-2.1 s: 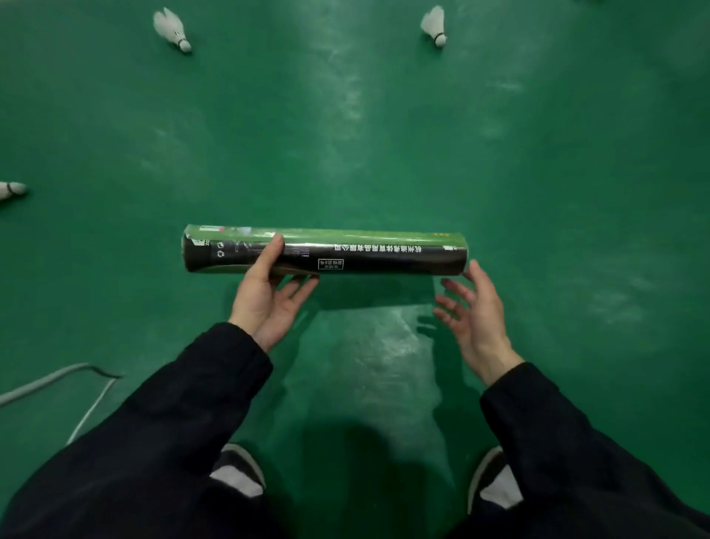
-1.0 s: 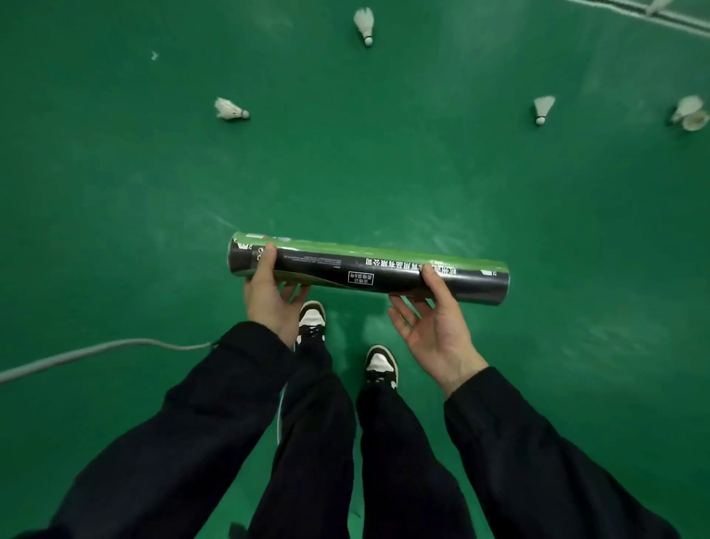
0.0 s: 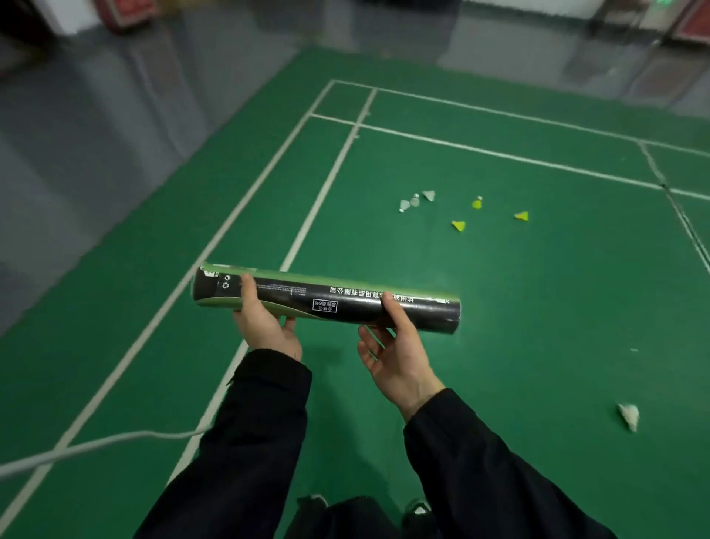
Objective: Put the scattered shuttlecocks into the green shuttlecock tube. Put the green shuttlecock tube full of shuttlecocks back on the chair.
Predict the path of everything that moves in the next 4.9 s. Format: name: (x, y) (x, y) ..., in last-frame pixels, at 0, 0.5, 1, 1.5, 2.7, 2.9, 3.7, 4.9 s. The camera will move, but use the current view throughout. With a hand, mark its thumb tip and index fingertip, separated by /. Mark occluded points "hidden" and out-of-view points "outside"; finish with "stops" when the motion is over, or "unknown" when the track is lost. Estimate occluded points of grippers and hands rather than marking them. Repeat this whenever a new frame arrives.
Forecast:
black and green shuttlecock tube: (327, 299) (45, 216) outside outside outside outside outside outside
left hand: (252, 271)/(256, 282) outside outside outside outside outside outside outside
right hand: (379, 296)/(373, 304) (112, 199)/(123, 215) outside outside outside outside outside outside

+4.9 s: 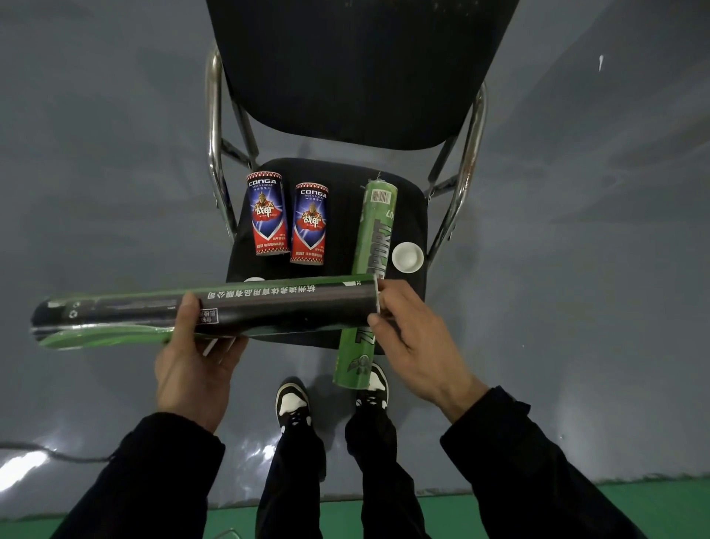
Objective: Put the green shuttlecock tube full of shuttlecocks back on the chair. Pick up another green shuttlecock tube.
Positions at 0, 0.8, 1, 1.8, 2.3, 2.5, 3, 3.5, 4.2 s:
black and green shuttlecock tube: (206, 312) (218, 324) (233, 324) (364, 288) (365, 275) (345, 310) (345, 310) hidden hidden
green ZHIBO SPORT shuttlecock tube: (367, 272) (367, 272) (368, 283) (434, 281) (432, 295) (396, 275) hidden hidden hidden
white tube cap: (377, 298) (368, 304) (382, 367) hidden hidden hidden hidden hidden hidden
left hand: (195, 296)/(209, 298) (205, 313)/(216, 320) (215, 305)/(219, 304) (380, 267)/(347, 267) (367, 260)/(345, 250) (311, 216)/(311, 203) unknown
right hand: (371, 317)/(370, 313) (372, 309)/(395, 296) (337, 332)/(384, 308) (412, 347)/(436, 315) (418, 368)/(441, 325) (395, 375)/(414, 316) unknown

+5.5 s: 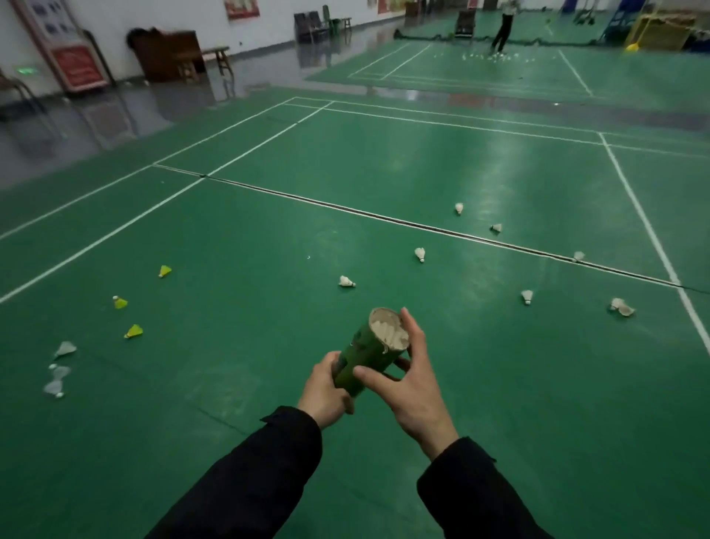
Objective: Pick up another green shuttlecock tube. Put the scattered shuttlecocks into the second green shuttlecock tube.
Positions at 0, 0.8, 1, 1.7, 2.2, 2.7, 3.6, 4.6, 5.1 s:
green ZHIBO SPORT shuttlecock tube: (367, 353) (335, 186) (327, 173) (298, 150) (297, 154) (294, 166) (304, 249) (347, 236) (371, 236)
left hand: (346, 412)/(355, 364) (323, 194)/(329, 203) (314, 176)/(321, 192) (297, 153)/(299, 162) (301, 153)/(297, 165) (301, 167)/(299, 177) (304, 245)/(305, 249) (349, 234)/(351, 238) (370, 231)/(372, 238)
right hand: (354, 376)/(397, 310) (328, 182)/(341, 165) (322, 168)/(331, 151) (327, 140)/(328, 142) (321, 160)/(319, 159) (325, 169)/(321, 170) (340, 276)/(332, 272) (361, 246)/(360, 242) (392, 244)/(391, 240)

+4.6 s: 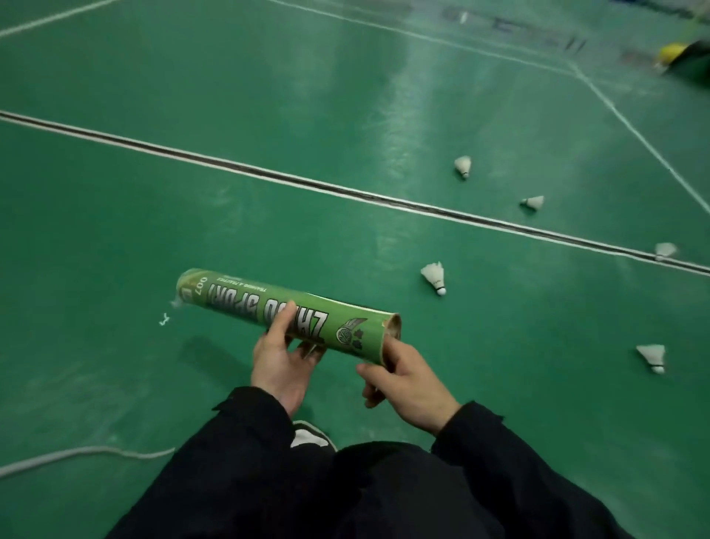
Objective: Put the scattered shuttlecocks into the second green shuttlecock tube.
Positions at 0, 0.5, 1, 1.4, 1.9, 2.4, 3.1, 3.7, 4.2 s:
green ZHIBO SPORT shuttlecock tube: (290, 315) (379, 299) (413, 255) (430, 185) (426, 222) (381, 221) (417, 226) (553, 282) (610, 309)
white feather shuttlecock: (435, 278) (435, 278) (435, 278) (435, 278) (435, 278) (452, 265) (482, 243) hidden hidden
left hand: (295, 306)/(301, 306) (368, 276)/(366, 286) (410, 242)/(396, 255) (430, 178)/(417, 188) (427, 201)/(425, 214) (379, 199)/(375, 214) (419, 210)/(412, 228) (505, 215)/(466, 211) (565, 245)/(558, 251)
right hand: (361, 364)/(352, 345) (472, 335)/(464, 319) (469, 284)/(466, 276) (480, 225)/(473, 221) (500, 281)/(496, 279) (429, 266)/(422, 242) (474, 253)/(470, 242) (605, 319)/(588, 325) (648, 355)/(651, 353)

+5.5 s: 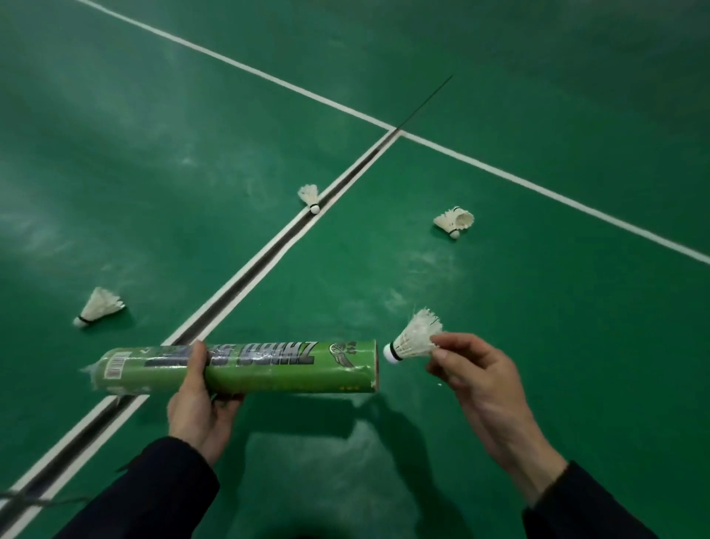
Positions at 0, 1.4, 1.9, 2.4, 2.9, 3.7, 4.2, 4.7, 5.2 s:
green ZHIBO SPORT shuttlecock tube: (237, 368) (363, 211) (411, 202) (355, 211) (380, 217) (421, 197) (427, 192) (426, 200) (422, 204)
white feather shuttlecock: (447, 224) (447, 224) (447, 224) (442, 220) (481, 215) hidden hidden hidden hidden
left hand: (204, 343)/(216, 354) (371, 196)/(359, 211) (416, 194)/(397, 210) (375, 198)/(351, 213) (390, 202)/(383, 217) (423, 186)/(413, 201) (432, 185)/(420, 197) (431, 193)/(419, 205) (430, 196)/(413, 209)
right hand: (437, 361)/(432, 346) (436, 246)/(432, 240) (475, 224)/(464, 225) (453, 218)/(442, 200) (490, 219)/(494, 214) (476, 217)/(478, 210) (482, 219)/(474, 224) (482, 229)/(475, 226) (479, 227)/(473, 230)

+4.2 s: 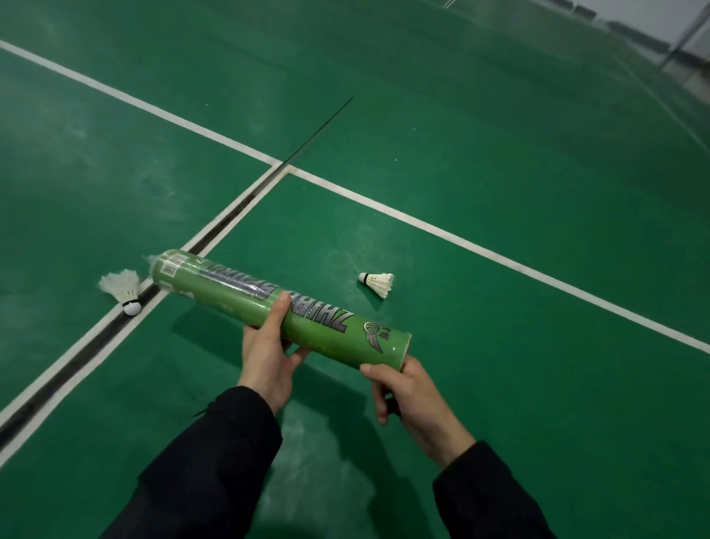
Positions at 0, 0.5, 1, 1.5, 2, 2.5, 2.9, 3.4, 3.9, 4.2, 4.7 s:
green ZHIBO SPORT shuttlecock tube: (281, 308) (284, 316) (281, 317) (230, 304) (179, 223) (28, 272) outside outside outside outside hidden
white feather shuttlecock: (377, 283) (377, 283) (377, 283) (378, 278) (350, 281) hidden hidden hidden hidden hidden hidden
white feather shuttlecock: (123, 290) (123, 290) (123, 290) (123, 290) (123, 290) (123, 290) (123, 290) (123, 290) (121, 290) outside hidden
left hand: (288, 295)/(283, 300) (293, 302)/(284, 308) (292, 304)/(278, 311) (254, 290)/(235, 304) (200, 203)/(194, 225) (26, 245)/(65, 261) outside outside outside outside unknown
right hand: (363, 369)/(357, 361) (368, 370)/(360, 358) (367, 360)/(361, 354) (374, 285)/(388, 285) (342, 297)/(341, 294) (170, 368)/(148, 339) outside outside (108, 290)/(99, 268) outside outside

